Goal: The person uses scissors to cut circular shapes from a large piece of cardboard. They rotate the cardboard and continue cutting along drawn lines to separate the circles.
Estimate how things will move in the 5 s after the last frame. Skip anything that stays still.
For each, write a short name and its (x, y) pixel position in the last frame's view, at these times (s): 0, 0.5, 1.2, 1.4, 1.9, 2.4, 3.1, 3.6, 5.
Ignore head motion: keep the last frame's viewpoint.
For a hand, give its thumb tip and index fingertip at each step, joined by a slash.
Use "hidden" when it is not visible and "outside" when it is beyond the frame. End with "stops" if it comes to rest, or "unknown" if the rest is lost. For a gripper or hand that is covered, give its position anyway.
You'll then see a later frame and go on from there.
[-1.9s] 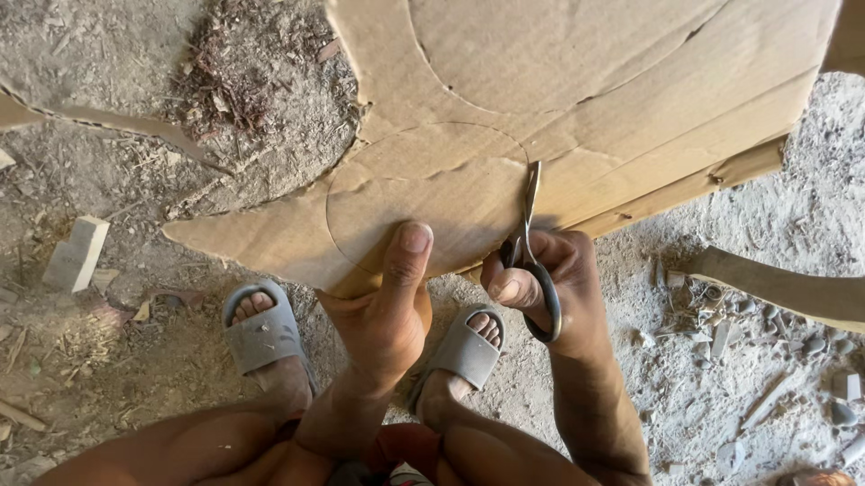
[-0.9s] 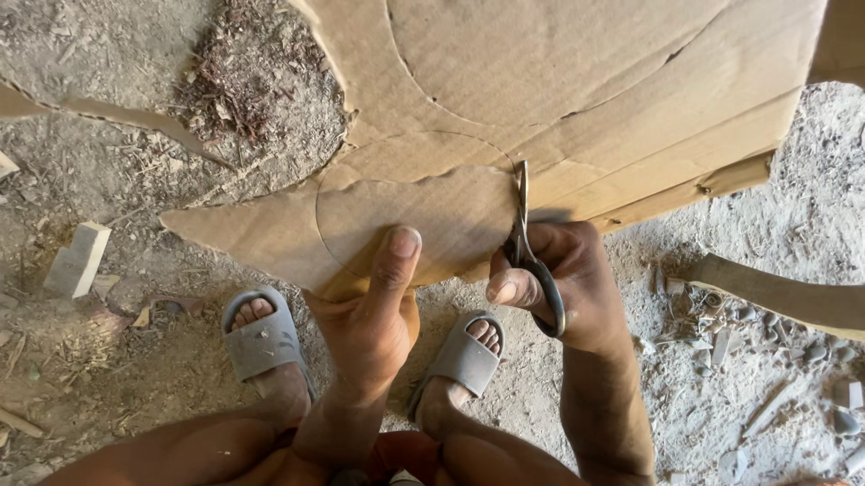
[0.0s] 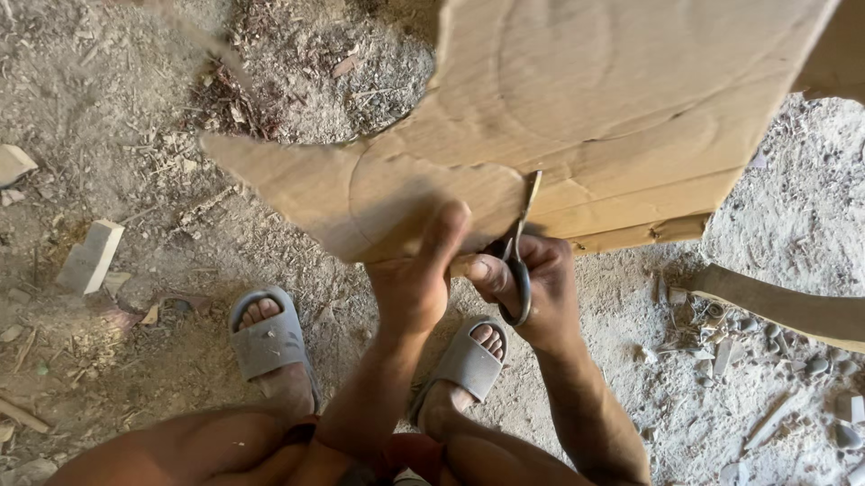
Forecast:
black-handled scissors: (515, 248) (529, 252) (526, 253) (530, 255) (547, 258) (519, 267) (525, 251) (525, 254) (529, 244)
large cardboard sheet: (568, 128) (561, 140) (568, 138) (570, 141) (517, 143) (528, 146) (561, 144) stops
round cardboard cutout: (438, 196) (442, 219) (440, 206) (440, 216) (404, 186) (427, 201) (435, 212) stops
left hand: (451, 218)/(454, 228) (459, 235)/(454, 223) (452, 228)/(450, 220) (450, 238)/(451, 227) (416, 205)/(402, 183) (437, 217)/(436, 206) (445, 237)/(445, 222) (442, 242)/(439, 226) (447, 236)/(448, 215)
right hand: (475, 269)/(481, 282) (511, 290)/(491, 273) (499, 291)/(499, 287) (523, 305)/(503, 285) (548, 303)/(519, 262) (531, 300)/(488, 302) (503, 288)/(489, 279) (503, 289)/(493, 284) (522, 286)/(496, 271)

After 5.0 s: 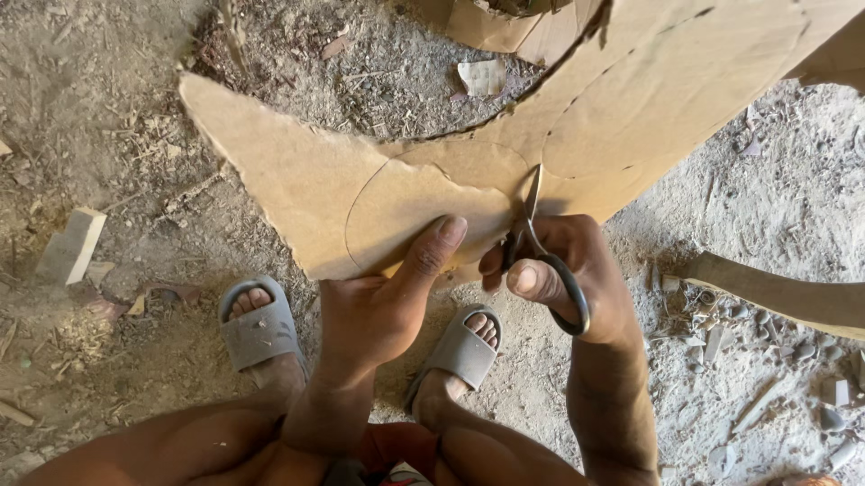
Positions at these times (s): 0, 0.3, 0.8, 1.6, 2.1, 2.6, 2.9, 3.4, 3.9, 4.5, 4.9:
black-handled scissors: (530, 240) (531, 237) (521, 245) (492, 259) (517, 246) (515, 241) (505, 244) (503, 245) (530, 245) (518, 248) (538, 238)
large cardboard sheet: (568, 135) (556, 132) (558, 130) (534, 144) (552, 156) (552, 150) (547, 154) (546, 147) (571, 169) (565, 167) (587, 168)
round cardboard cutout: (439, 208) (433, 198) (422, 195) (405, 178) (431, 201) (415, 195) (411, 205) (404, 197) (433, 208) (414, 198) (451, 178)
left hand: (445, 232)/(446, 209) (441, 230)/(444, 212) (426, 226)/(425, 210) (417, 186)/(413, 173) (445, 216)/(424, 189) (434, 217)/(413, 193) (428, 223)/(400, 197) (421, 220)/(405, 199) (448, 234)/(435, 206) (431, 221)/(430, 207) (356, 196)/(363, 189)
right hand: (523, 286)/(493, 266) (511, 276)/(505, 268) (485, 283)/(494, 277) (482, 302)/(459, 290) (524, 286)/(474, 254) (504, 284)/(484, 268) (490, 282)/(474, 266) (465, 283)/(469, 269) (526, 296)/(499, 268) (481, 290)/(494, 282) (500, 260)/(494, 250)

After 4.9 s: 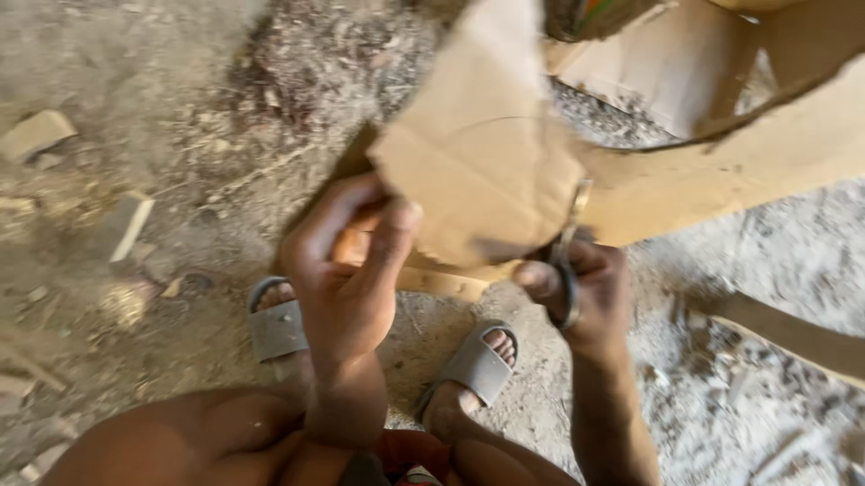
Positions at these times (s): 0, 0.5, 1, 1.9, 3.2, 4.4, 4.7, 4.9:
black-handled scissors: (565, 254) (577, 237) (564, 237) (542, 277) (542, 270) (553, 273) stops
large cardboard sheet: (622, 189) (589, 190) (624, 180) (598, 207) (616, 217) (637, 188) (631, 184) (631, 200)
round cardboard cutout: (487, 190) (542, 171) (502, 161) (477, 190) (461, 216) (471, 222) stops
left hand: (399, 201)/(404, 195) (316, 258)/(321, 301) (432, 231)/(408, 179) (496, 210)/(487, 194) (486, 239)/(470, 220) (491, 242)/(480, 216) stops
right hand: (526, 273)/(520, 264) (541, 250)/(542, 265) (525, 240)/(526, 255) (523, 312)/(497, 288) (511, 303)/(502, 288) (533, 313)/(503, 268) (538, 306)/(502, 265) (529, 304)/(503, 276)

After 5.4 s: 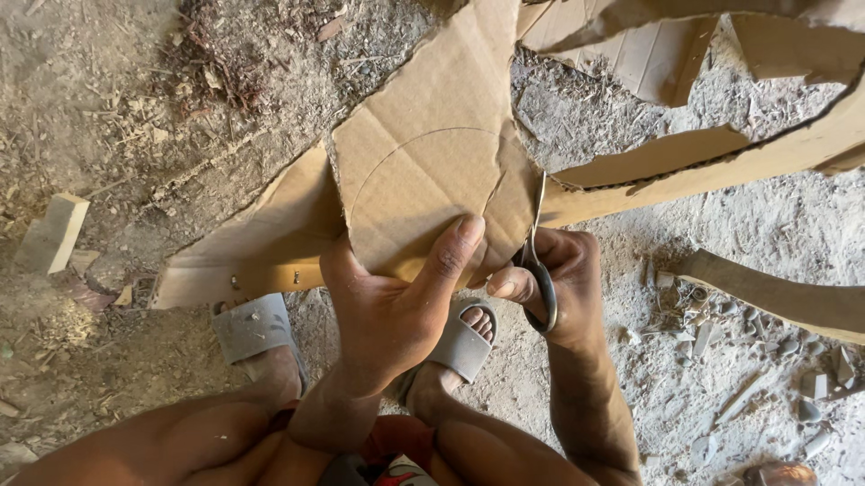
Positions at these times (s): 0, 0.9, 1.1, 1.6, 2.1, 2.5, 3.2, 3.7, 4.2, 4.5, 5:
black-handled scissors: (531, 252) (537, 253) (538, 254) (534, 254) (518, 259) (547, 260) (533, 260) (528, 258) (507, 261) (541, 263) (531, 257)
large cardboard sheet: (615, 189) (621, 200) (613, 189) (592, 203) (567, 220) (590, 198) (568, 217) (564, 208) (561, 178) (585, 188) (585, 193)
round cardboard cutout: (442, 207) (445, 215) (445, 218) (442, 223) (427, 211) (452, 216) (443, 222) (436, 227) (419, 212) (454, 213) (442, 213)
left hand: (469, 234)/(457, 212) (464, 240)/(452, 209) (469, 240)/(455, 202) (465, 245)/(452, 201) (439, 236)/(422, 221) (472, 245)/(459, 207) (462, 247)/(454, 215) (456, 254)/(451, 232) (446, 232)/(431, 211) (475, 244)/(468, 213) (463, 238)/(445, 195)
right hand: (494, 288)/(493, 262) (510, 294)/(505, 264) (510, 297)/(514, 275) (514, 292)/(503, 268) (483, 293)/(495, 278) (526, 302)/(499, 241) (513, 302)/(503, 269) (509, 299)/(498, 276) (469, 291)/(472, 268) (532, 303)/(495, 248) (498, 292)/(501, 274)

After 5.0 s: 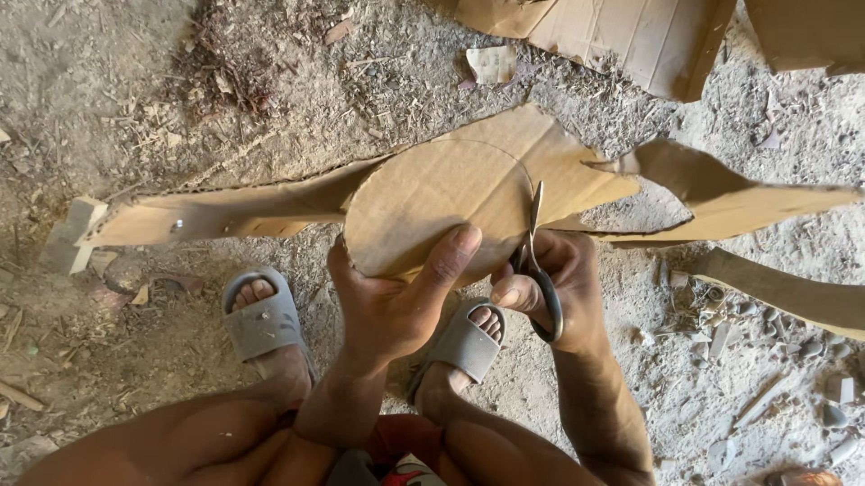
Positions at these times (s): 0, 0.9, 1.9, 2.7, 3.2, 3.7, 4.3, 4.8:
black-handled scissors: (531, 257) (528, 255) (535, 255) (529, 251) (527, 252) (501, 277) (536, 265) (537, 258)
large cardboard sheet: (581, 192) (575, 206) (570, 213) (568, 227) (568, 231) (522, 187) (587, 240) (591, 231)
round cardboard cutout: (438, 212) (437, 218) (445, 225) (441, 213) (439, 213) (391, 169) (452, 215) (451, 216)
left hand: (459, 237)/(441, 195) (457, 251)/(453, 226) (463, 256)/(455, 218) (465, 242)/(454, 207) (464, 241)/(452, 201) (416, 200)/(393, 152) (469, 240)/(464, 200) (470, 248)/(467, 209)
right hand: (496, 292)/(501, 274) (506, 300)/(505, 289) (514, 293)/(508, 219) (521, 291)/(493, 255) (513, 301)/(508, 258) (506, 335)/(465, 299) (523, 294)/(501, 275) (520, 297)/(500, 269)

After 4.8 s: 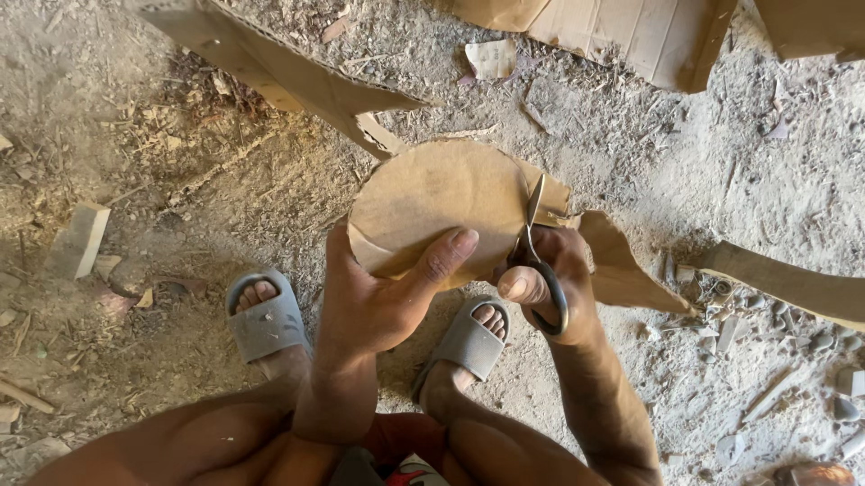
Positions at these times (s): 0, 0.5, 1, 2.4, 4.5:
large cardboard sheet: (581, 223) (565, 229) (561, 217) (545, 205) hidden
round cardboard cutout: (438, 212) (439, 220) (431, 223) (424, 223) hidden
left hand: (458, 243)/(455, 204) (455, 254)/(455, 215) (454, 258)/(453, 222) (424, 235)/(431, 224) unknown
right hand: (512, 291)/(495, 263) (515, 289)/(500, 265) (504, 285)/(514, 276) (489, 282)/(500, 276) outside

